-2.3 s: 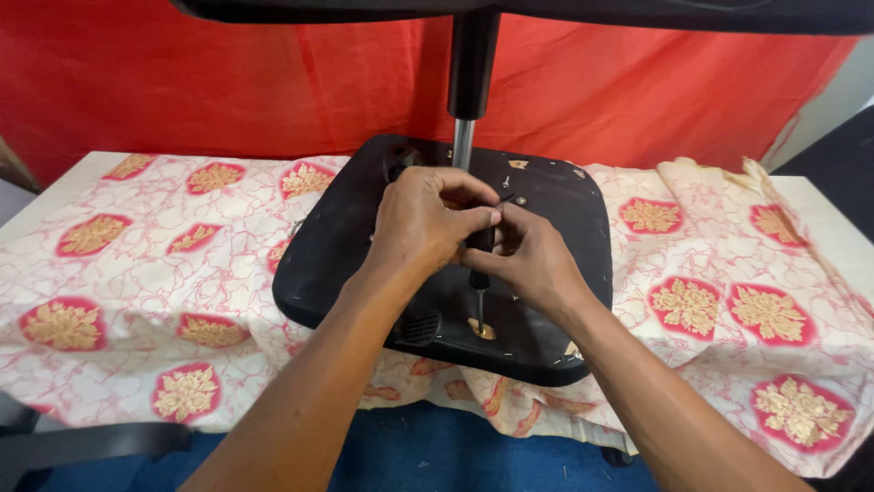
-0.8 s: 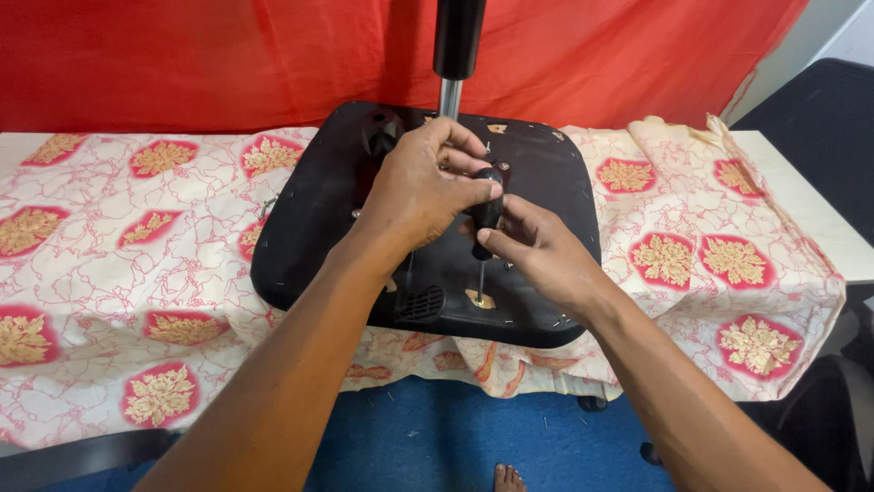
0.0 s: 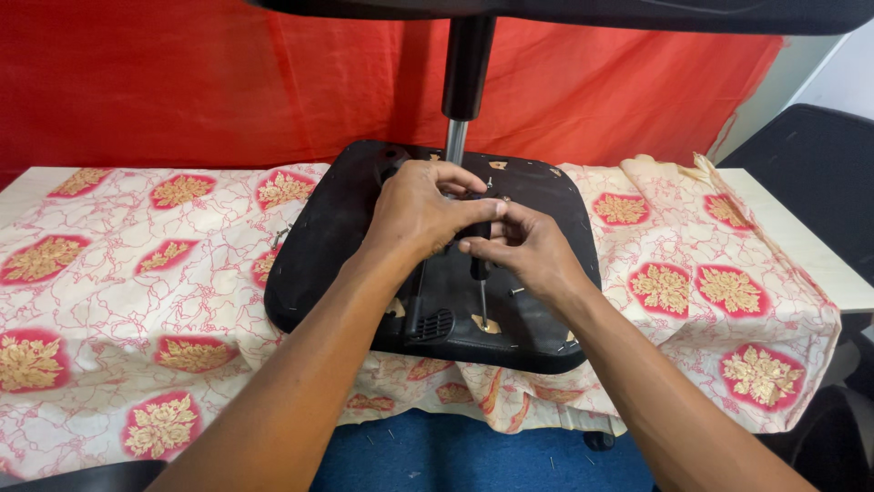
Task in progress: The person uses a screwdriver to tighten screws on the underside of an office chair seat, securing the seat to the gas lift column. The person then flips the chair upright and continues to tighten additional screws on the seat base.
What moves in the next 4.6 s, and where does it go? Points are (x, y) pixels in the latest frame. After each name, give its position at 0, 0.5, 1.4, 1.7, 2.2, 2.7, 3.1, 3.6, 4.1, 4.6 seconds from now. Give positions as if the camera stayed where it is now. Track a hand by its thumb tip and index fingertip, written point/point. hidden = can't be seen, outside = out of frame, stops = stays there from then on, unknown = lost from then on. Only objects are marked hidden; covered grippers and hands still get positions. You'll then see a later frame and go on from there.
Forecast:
black-handled screwdriver: (481, 256) (487, 253) (501, 256) (510, 250) (565, 218) (605, 225) (564, 213) (459, 206) (466, 214) (480, 214)
long silver screw: (516, 291) (516, 291) (516, 291) (516, 291) (516, 291) (545, 292) (471, 217) (374, 285) (379, 291) (383, 293)
left hand: (486, 214)/(469, 196) (500, 208)/(496, 190) (515, 213)/(522, 196) (490, 208)/(518, 195) (474, 266)/(477, 252) (520, 295)/(525, 294) (450, 225)/(451, 224) (371, 279)/(374, 265) (381, 291)/(385, 272) (384, 295)/(382, 283)
right hand: (470, 245)/(469, 222) (481, 245)/(475, 224) (489, 242)/(502, 230) (487, 236)/(518, 231) (565, 202)/(580, 207) (607, 206)/(617, 207) (566, 193)/(575, 193) (454, 189)/(461, 183) (463, 194)/(471, 192) (475, 196)/(482, 191)

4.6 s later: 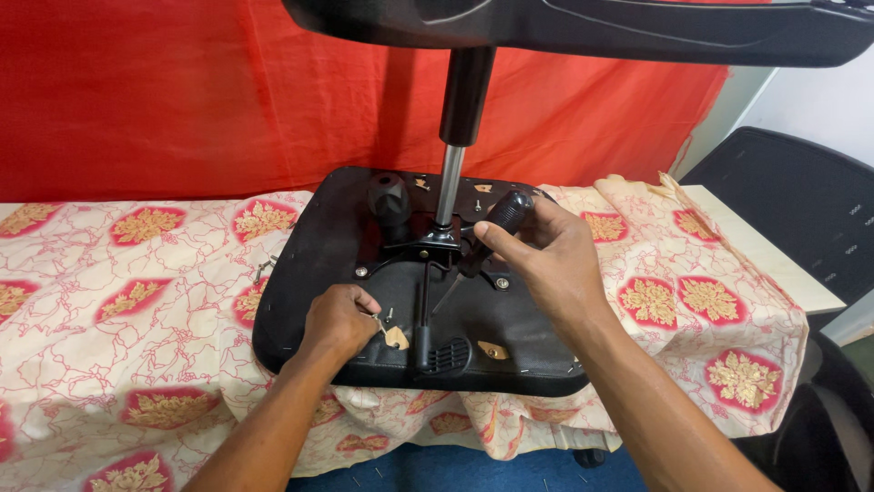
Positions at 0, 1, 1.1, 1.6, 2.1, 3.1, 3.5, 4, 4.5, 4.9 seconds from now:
black-handled screwdriver: (486, 243) (507, 250) (509, 250) (516, 255) (515, 253) (511, 253) (501, 255) (479, 255) (419, 272) (413, 278)
long silver screw: (381, 325) (386, 337) (388, 337) (368, 323) hidden hidden hidden (366, 313) stops
short silver screw: (389, 314) (389, 314) (389, 314) (389, 314) (388, 318) (411, 323) (393, 336) (394, 339) (395, 341) (396, 346)
left hand: (375, 325)/(372, 313) (382, 338)/(385, 314) (384, 340)/(390, 317) (364, 316)/(358, 301) (386, 322)/(382, 316) (400, 327)/(411, 318) (389, 336)/(391, 333) (398, 353)/(398, 343) (401, 344)/(388, 327) (398, 349)/(392, 325)
right hand: (481, 226)/(486, 220) (506, 232)/(509, 224) (508, 233)/(510, 224) (515, 236)/(518, 227) (516, 234)/(518, 228) (512, 234)/(513, 227) (501, 235)/(505, 233) (473, 236)/(479, 232) (405, 264)/(415, 250) (401, 274)/(410, 259)

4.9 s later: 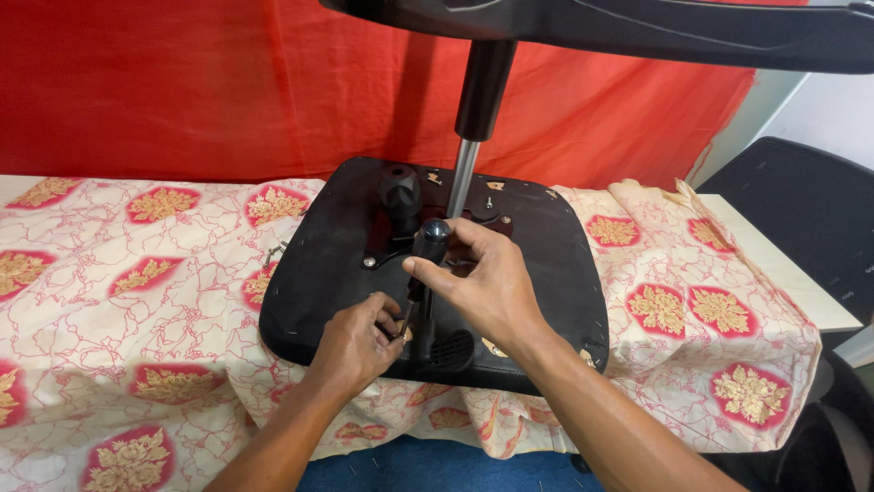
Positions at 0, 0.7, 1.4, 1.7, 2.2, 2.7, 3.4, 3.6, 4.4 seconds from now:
left hand: (402, 341)/(397, 316) (407, 335)/(407, 325) (407, 325)/(416, 311) (419, 291)/(413, 264) (425, 284)/(419, 254) (428, 279)/(419, 246) (416, 288)/(414, 256) (428, 285)/(429, 256) (423, 279)/(413, 261)
right hand: (410, 266)/(420, 251) (391, 270)/(416, 248) (398, 234)/(403, 216) (384, 237)/(416, 239) (405, 232)/(432, 234) (406, 237)/(440, 233) (378, 251)/(409, 248) (370, 257)/(391, 211) (407, 239)/(382, 225)

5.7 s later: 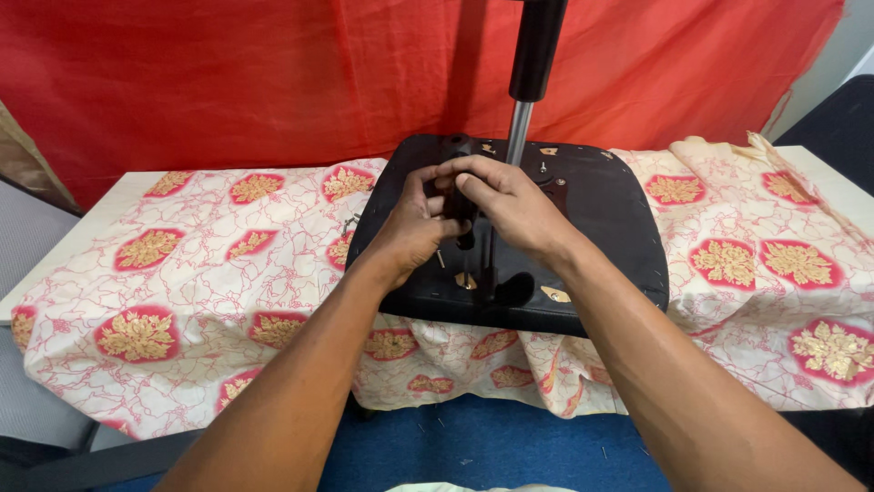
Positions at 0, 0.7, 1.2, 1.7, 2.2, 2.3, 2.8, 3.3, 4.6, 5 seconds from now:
black-handled screwdriver: (464, 219) (461, 229) (466, 228) (459, 217) (446, 224) (449, 223) (474, 222) stops
left hand: (465, 221)/(444, 173) (466, 237)/(469, 228) (452, 259)/(447, 218) (474, 195)/(441, 183) (460, 194)/(440, 178) (463, 192)/(439, 165) (494, 197)/(475, 172) (474, 191)/(480, 173) (468, 195)/(464, 164) (487, 204)/(473, 183)
right hand: (456, 179)/(436, 172) (457, 186)/(439, 177) (443, 201)/(482, 202) (438, 213)/(459, 197) (433, 226)/(445, 215) (437, 230)/(460, 220) (457, 233)/(475, 230) (460, 228)/(461, 213) (458, 225)/(455, 215) (456, 230)/(461, 211)

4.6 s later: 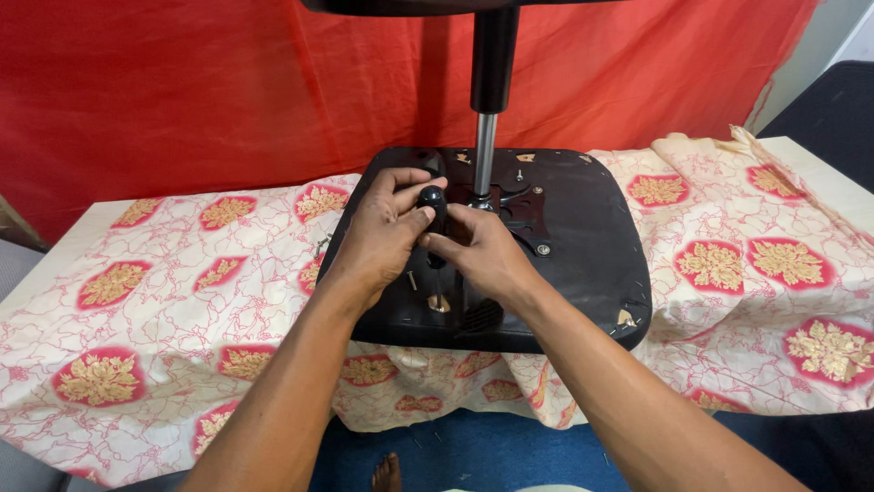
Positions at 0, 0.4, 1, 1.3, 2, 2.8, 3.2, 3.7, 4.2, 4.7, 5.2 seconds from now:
black-handled screwdriver: (434, 232) (437, 235) (429, 237) (424, 238) (431, 235) (441, 243) (429, 239) (432, 238) (439, 240) (457, 236) (437, 239)
left hand: (431, 209)/(427, 177) (451, 217)/(437, 196) (448, 221)/(417, 185) (429, 221)/(426, 188) (423, 221)/(429, 191) (441, 233)/(451, 196) (434, 213)/(423, 187) (436, 215)/(427, 179) (453, 232)/(445, 199) (477, 235)/(463, 199) (429, 217)/(436, 192)
right hand: (422, 240)/(420, 229) (421, 246)/(427, 224) (429, 253)/(445, 240) (424, 250)/(421, 234) (425, 251)/(426, 224) (423, 250)/(435, 233) (421, 248)/(416, 229) (425, 253)/(424, 230) (430, 255)/(433, 228) (436, 240)/(451, 219) (426, 248)/(434, 229)

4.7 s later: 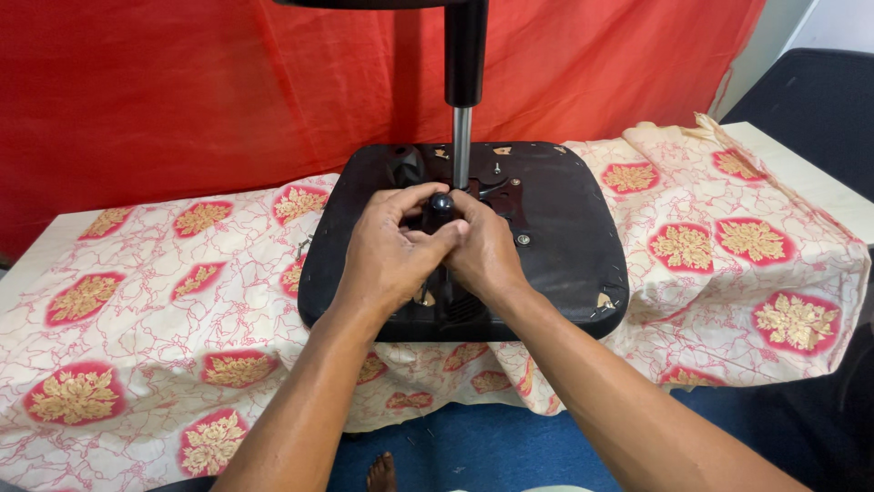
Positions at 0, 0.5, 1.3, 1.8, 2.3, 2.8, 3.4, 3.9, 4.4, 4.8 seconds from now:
black-handled screwdriver: (437, 228) (417, 231) (416, 228) (432, 237) (413, 234) (415, 234) (422, 234) stops
left hand: (456, 226)/(442, 191) (409, 210)/(414, 185) (430, 221)/(418, 188) (429, 227)/(439, 199) (408, 212)/(409, 188) (418, 221)/(406, 185) (438, 230)/(431, 187) (428, 223)/(435, 192) (442, 231)/(422, 206) (433, 231)/(439, 198)
right hand: (416, 232)/(431, 211) (407, 241)/(415, 223) (416, 242)/(430, 232) (417, 251)/(425, 233) (410, 250)/(412, 229) (404, 251)/(398, 234) (414, 254)/(410, 244) (412, 255)/(414, 237) (416, 246)/(420, 236) (415, 256)/(399, 237)

